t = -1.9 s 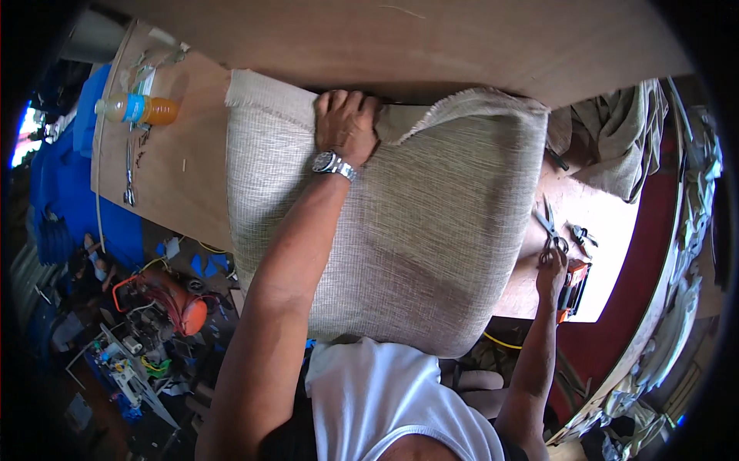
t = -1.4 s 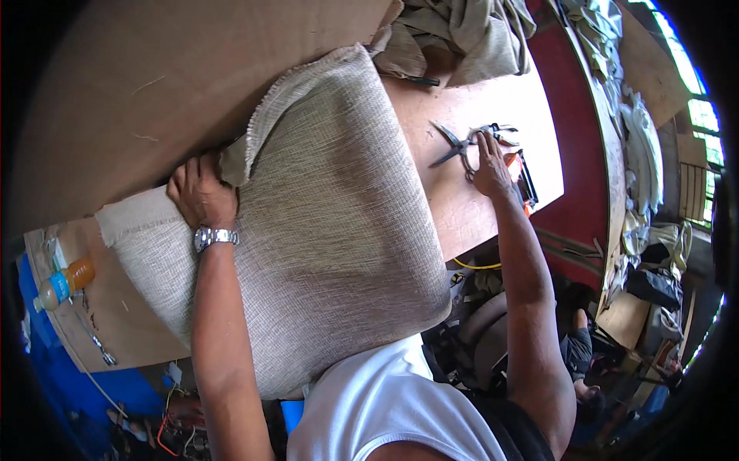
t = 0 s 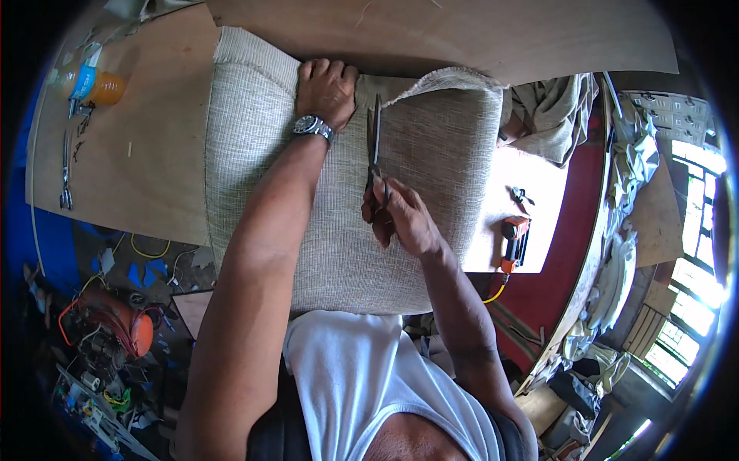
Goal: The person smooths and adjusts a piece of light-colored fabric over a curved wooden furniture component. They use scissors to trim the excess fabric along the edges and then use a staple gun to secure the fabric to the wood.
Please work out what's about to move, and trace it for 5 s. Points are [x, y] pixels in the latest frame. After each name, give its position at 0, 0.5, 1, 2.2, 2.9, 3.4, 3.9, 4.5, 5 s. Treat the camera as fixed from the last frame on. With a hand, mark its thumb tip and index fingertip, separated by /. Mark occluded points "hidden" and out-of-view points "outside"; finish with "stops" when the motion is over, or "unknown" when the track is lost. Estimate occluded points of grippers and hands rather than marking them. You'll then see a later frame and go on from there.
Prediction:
large dark metal scissors: [374, 161] [370, 142] [370, 124] [348, 126] [350, 128] [350, 121] [344, 122] [346, 134] [332, 118]
beige woven upholstery fabric cover: [350, 190] [350, 187] [349, 183] [338, 190] [333, 188] [338, 190] [332, 192] stops
left hand: [343, 83]/[346, 74] [342, 87]/[344, 76] [341, 88]/[347, 76] [336, 95]/[340, 86] [338, 99]/[341, 85] [342, 91]/[347, 82] [308, 73]/[301, 56] [303, 75]/[305, 66] [307, 64]/[306, 57]
right hand: [382, 180]/[373, 205] [373, 158]/[369, 184] [377, 128]/[367, 157] [344, 148]/[345, 172] [344, 154]/[345, 169] [343, 151]/[346, 157] [339, 147]/[342, 149] [337, 159]/[344, 165] [359, 119]/[328, 161]

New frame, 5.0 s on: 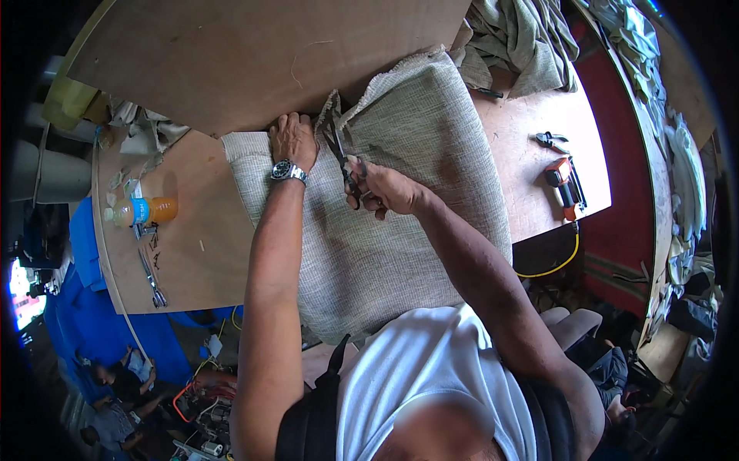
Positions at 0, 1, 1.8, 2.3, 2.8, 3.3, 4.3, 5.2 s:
large dark metal scissors: [342, 160] [340, 162] [332, 179] [329, 175] [329, 175] [338, 167] [332, 169] [301, 175]
beige woven upholstery fabric cover: [381, 219] [373, 204] [369, 201] stops
left hand: [306, 128]/[303, 122] [310, 142]/[314, 139] [310, 156]/[314, 152] [309, 162]/[314, 159] [305, 170]/[310, 169] [302, 158]/[313, 138] [257, 137]/[259, 130] [265, 135]/[270, 125]
right hand: [353, 153]/[352, 194] [338, 164]/[343, 187] [326, 203]/[343, 219] [326, 191]/[342, 214] [323, 198]/[345, 219] [336, 192]/[345, 200] [333, 194]/[337, 195] [306, 178]/[311, 214]

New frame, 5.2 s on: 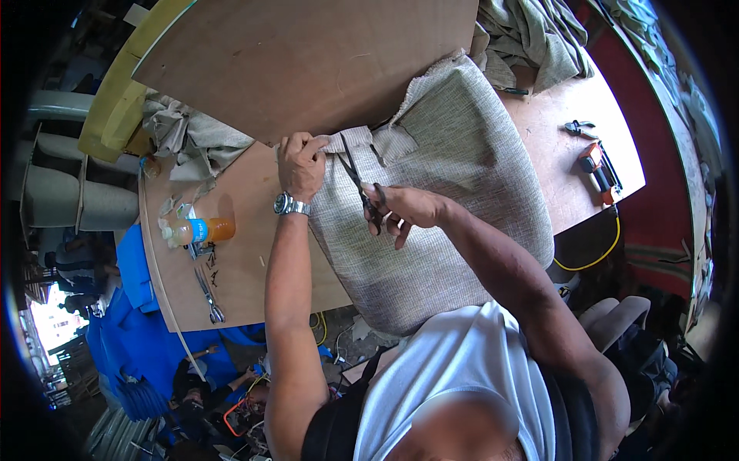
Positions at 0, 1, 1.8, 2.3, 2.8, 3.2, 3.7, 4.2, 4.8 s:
large dark metal scissors: [359, 184] [348, 186] [407, 188] [486, 180] [487, 186] [502, 173] [503, 168] [502, 163] [498, 169]
beige woven upholstery fabric cover: [421, 202] [420, 202] [417, 208] [422, 201] [423, 199] [427, 196] [436, 192] [426, 193] [427, 198]
left hand: [318, 152]/[322, 143] [326, 173]/[326, 172] [376, 184]/[377, 172] [396, 128]/[369, 114] [410, 115]/[385, 107] [400, 112]/[388, 96] [459, 67]/[454, 62] [421, 116]/[385, 102] [427, 121]/[390, 116]
right hand: [365, 186]/[371, 220] [346, 194]/[364, 217] [412, 210]/[430, 219] [495, 213]/[506, 217] [496, 215]/[507, 218] [513, 200]/[518, 208] [513, 192]/[514, 201] [515, 189]/[518, 198] [506, 192]/[515, 202]

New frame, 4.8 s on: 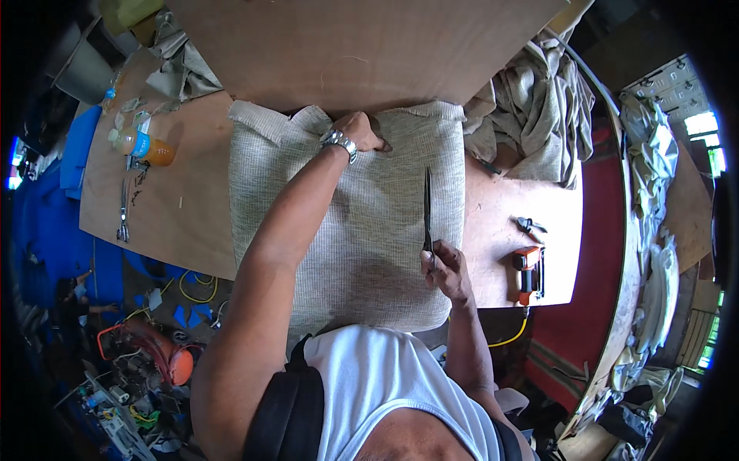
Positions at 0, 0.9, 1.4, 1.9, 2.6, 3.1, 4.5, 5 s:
large dark metal scissors: [427, 227] [418, 227] [399, 165] [402, 159] [403, 156] [409, 169] [411, 176] [407, 171]
left hand: [389, 150]/[360, 127] [363, 136]/[357, 129] [372, 126]/[364, 115] [375, 117]/[373, 101] [366, 123]/[369, 106] [380, 170]/[382, 167] [378, 183]/[378, 179] [372, 149]/[369, 128]
right hand: [423, 252]/[428, 263] [408, 260]/[416, 269] [396, 171]/[402, 194] [402, 165]/[401, 190] [406, 158]/[407, 198] [399, 179]/[421, 206] [405, 191]/[424, 209] [408, 193]/[420, 209]

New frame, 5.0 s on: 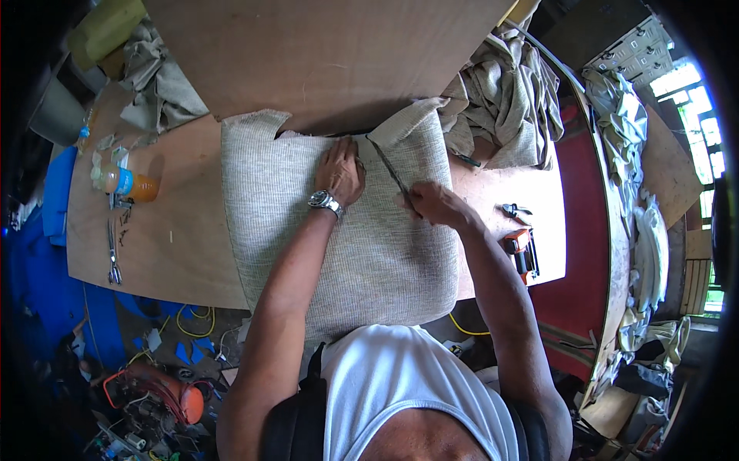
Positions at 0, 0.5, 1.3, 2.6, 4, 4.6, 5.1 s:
large dark metal scissors: [395, 176] [450, 174] [435, 159] [468, 199] [480, 256] stops
beige woven upholstery fabric cover: [344, 228] [346, 221] [342, 226] [350, 230] [331, 223] [337, 237] [339, 263]
left hand: [358, 160]/[352, 140] [386, 111]/[384, 98] [413, 163]/[417, 152] [386, 185]/[388, 178] [224, 274]/[218, 274] [236, 281]/[244, 271] [244, 289]/[217, 264]
right hand: [400, 197]/[412, 211] [469, 184]/[456, 218] [428, 175]/[454, 188] [461, 212]/[468, 218] [455, 257]/[440, 244] [453, 234]/[436, 224] [420, 310]/[449, 267]

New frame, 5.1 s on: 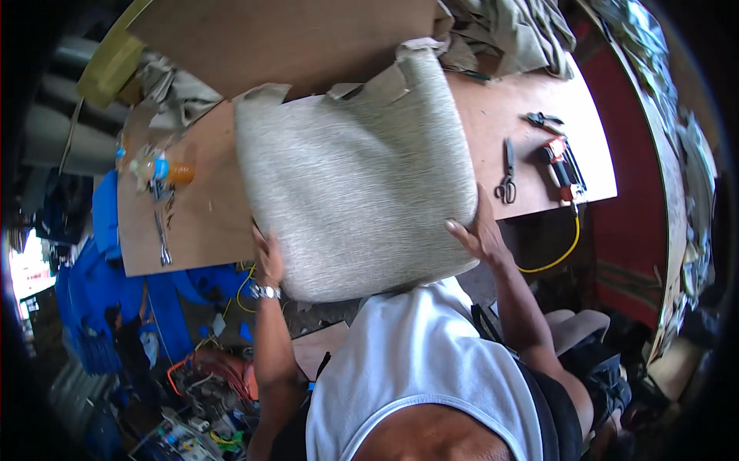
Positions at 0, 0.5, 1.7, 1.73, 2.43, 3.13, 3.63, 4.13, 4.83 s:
beige woven upholstery fabric cover: [360, 190] [360, 186] [368, 176] [367, 176] [374, 176] [370, 164] [379, 177] [370, 168] [371, 169]
left hand: [273, 229]/[251, 216] [287, 197]/[251, 179] [377, 135]/[362, 110] [378, 135]/[361, 110] [357, 119]/[336, 101] [366, 127]/[343, 106] [359, 113]/[338, 96] [362, 114]/[342, 93] [363, 108]/[342, 88]
right hand: [448, 224]/[474, 178] [394, 114]/[428, 65] [419, 140]/[433, 100] [414, 130]/[427, 91] [475, 225]/[469, 194] [380, 101]/[410, 58] [439, 113]/[433, 99] [435, 225]/[461, 180] [392, 108]/[414, 69]

